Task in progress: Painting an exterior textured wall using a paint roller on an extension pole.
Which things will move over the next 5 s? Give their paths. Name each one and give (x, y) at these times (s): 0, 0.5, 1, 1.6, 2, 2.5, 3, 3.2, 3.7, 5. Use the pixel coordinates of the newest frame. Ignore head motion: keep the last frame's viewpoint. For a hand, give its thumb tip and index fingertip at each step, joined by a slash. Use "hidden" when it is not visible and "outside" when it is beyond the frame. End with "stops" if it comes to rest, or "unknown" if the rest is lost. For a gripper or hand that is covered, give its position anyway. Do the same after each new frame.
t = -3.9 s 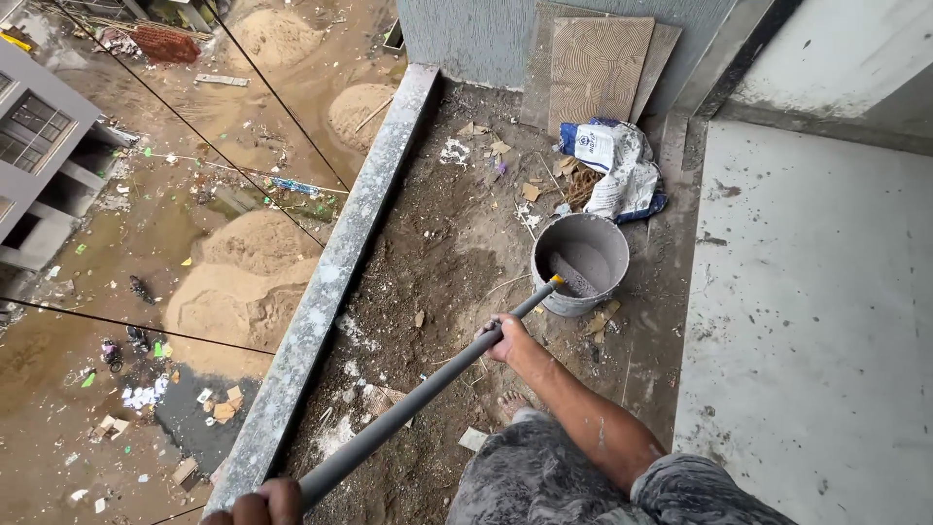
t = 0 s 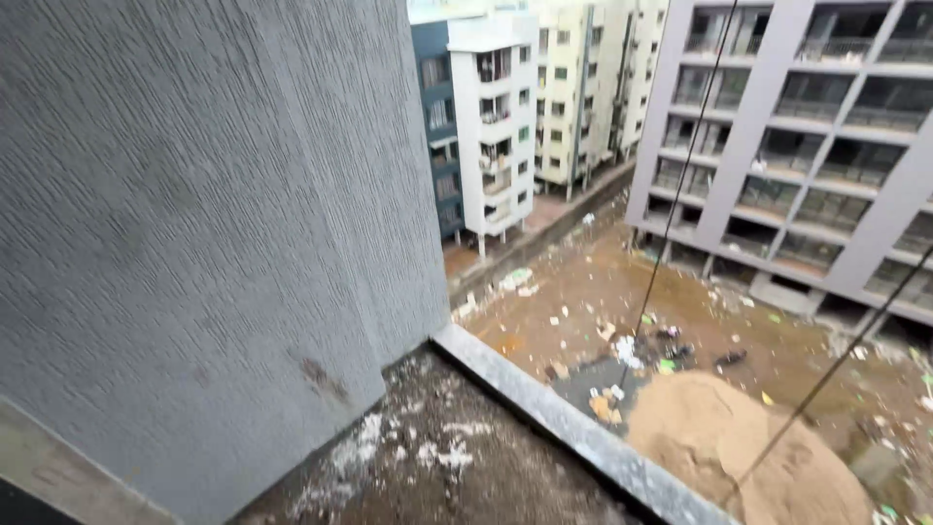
paint roller on grey extension pole: hidden (639, 93) outside outside outside outside outside outside outside outside

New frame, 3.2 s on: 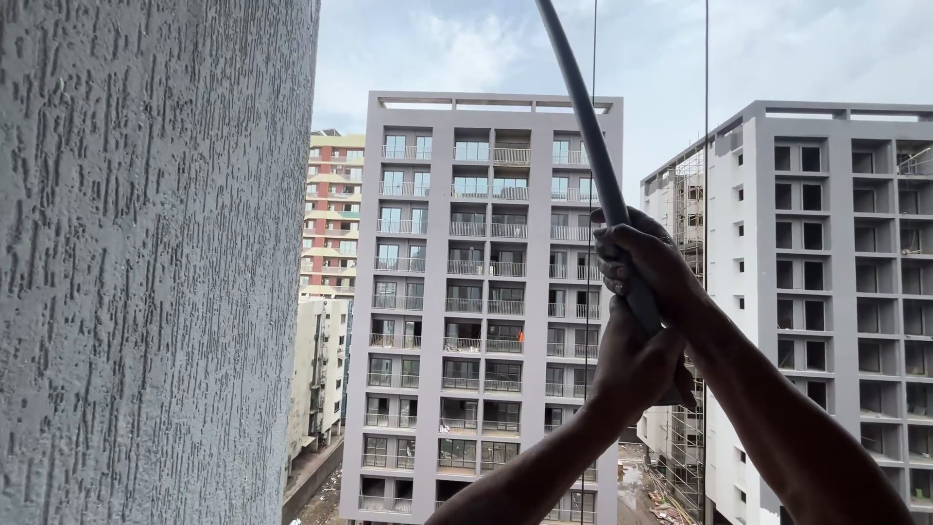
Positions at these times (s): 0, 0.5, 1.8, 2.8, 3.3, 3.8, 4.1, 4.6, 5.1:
paint roller on grey extension pole: (580, 102) (514, 89) (427, 109) (399, 94) (422, 129) (411, 116) (412, 109) (414, 141) (366, 140)
left hand: (673, 332)/(655, 302) (595, 301)/(582, 280) (489, 333)/(487, 293) (460, 264)/(456, 245) (491, 353)/(489, 323) (469, 304)/(468, 270) (469, 274)/(465, 254) (475, 358)/(471, 345) (413, 333)/(406, 326)
right hand: (603, 232)/(592, 217) (528, 191)/(519, 177) (440, 232)/(450, 221) (412, 187)/(417, 179) (441, 268)/(445, 251) (426, 217)/(429, 203) (423, 202)/(427, 191) (432, 283)/(443, 265) (376, 272)/(392, 250)

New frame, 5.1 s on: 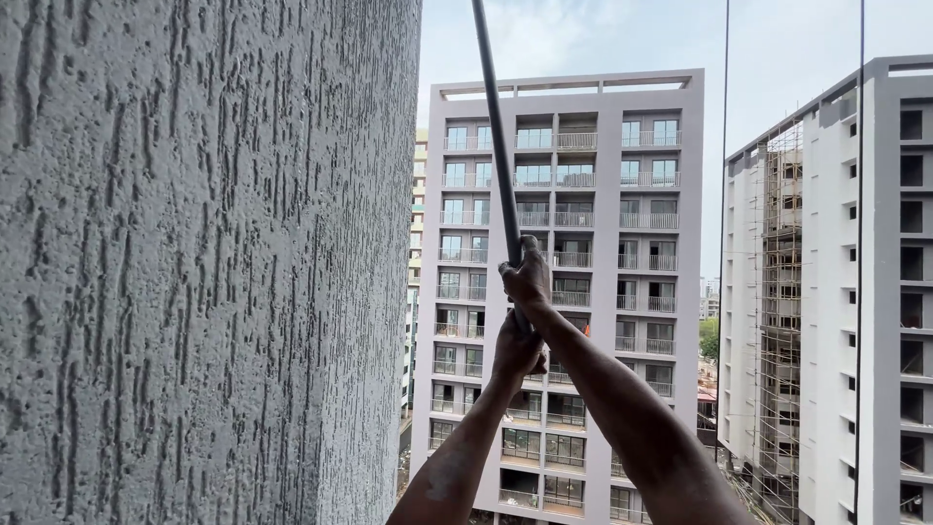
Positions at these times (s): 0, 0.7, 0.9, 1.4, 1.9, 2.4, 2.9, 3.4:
paint roller on grey extension pole: (494, 117) (530, 124) (572, 126) (706, 129) (872, 98) outside (854, 90) (917, 80)
left hand: (545, 327)/(534, 319) (566, 309)/(561, 296) (601, 322)/(595, 303) (707, 329)/(696, 316) (834, 309)/(819, 294) (908, 250)/(888, 236) (801, 270)/(787, 258) (857, 254)/(842, 244)
right hand: (502, 261)/(518, 236) (537, 249)/(550, 224) (573, 257)/(590, 232) (676, 266)/(697, 243) (804, 230)/(832, 210) (880, 174)/(916, 155) (777, 197)/(807, 181) (837, 179)/(865, 163)

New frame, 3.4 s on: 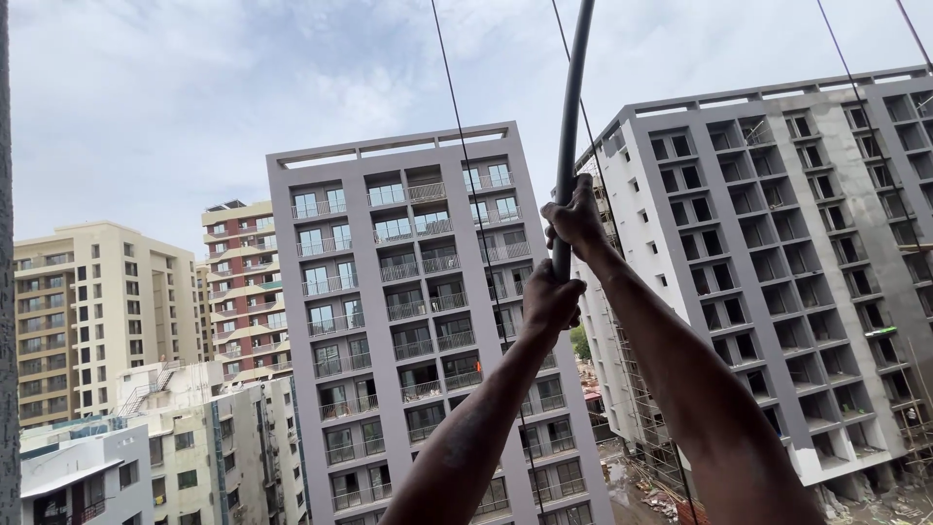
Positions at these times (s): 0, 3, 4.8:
paint roller on grey extension pole: (573, 95) outside outside
left hand: (582, 284)/(569, 274) outside outside
right hand: (545, 205)/(564, 184) outside unknown

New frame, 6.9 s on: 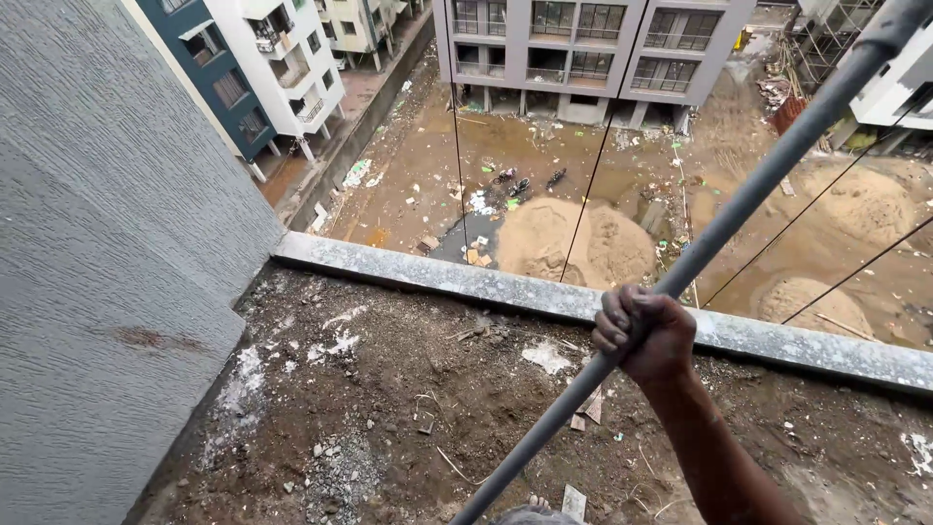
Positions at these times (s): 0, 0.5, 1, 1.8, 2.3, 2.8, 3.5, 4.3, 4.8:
paint roller on grey extension pole: (703, 251) outside outside hidden hidden hidden hidden hidden hidden
right hand: (646, 299)/(645, 317) (564, 138)/(592, 102) outside unknown

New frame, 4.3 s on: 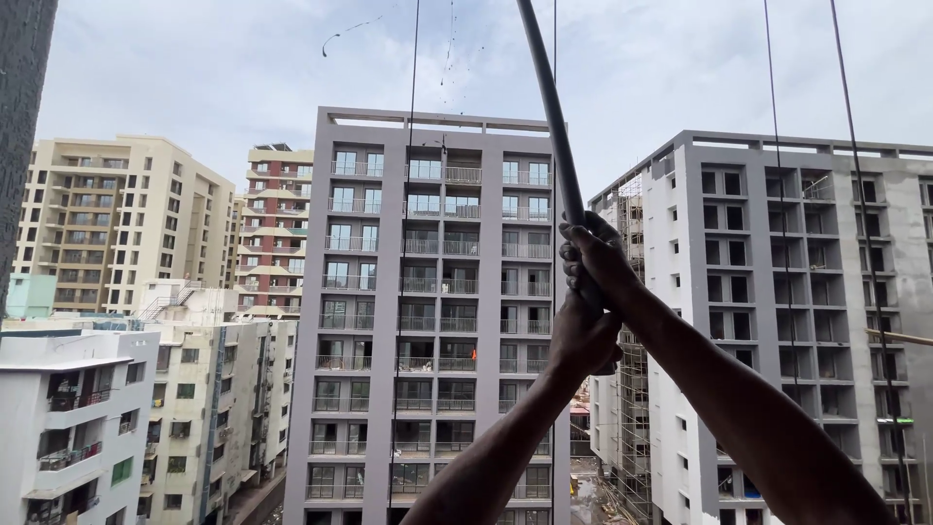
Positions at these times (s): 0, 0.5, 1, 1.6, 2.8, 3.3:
paint roller on grey extension pole: (551, 102) (538, 104) (455, 93) (428, 95) (387, 101) (350, 94)
left hand: (610, 315)/(597, 300) (617, 331)/(597, 319) (517, 296)/(509, 278) (485, 330)/(481, 301) (440, 317)/(438, 298) (418, 328)/(415, 303)
right hand: (562, 226)/(560, 218) (555, 227)/(548, 215) (473, 209)/(474, 200) (446, 238)/(450, 224) (398, 227)/(405, 223) (368, 220)/(375, 223)

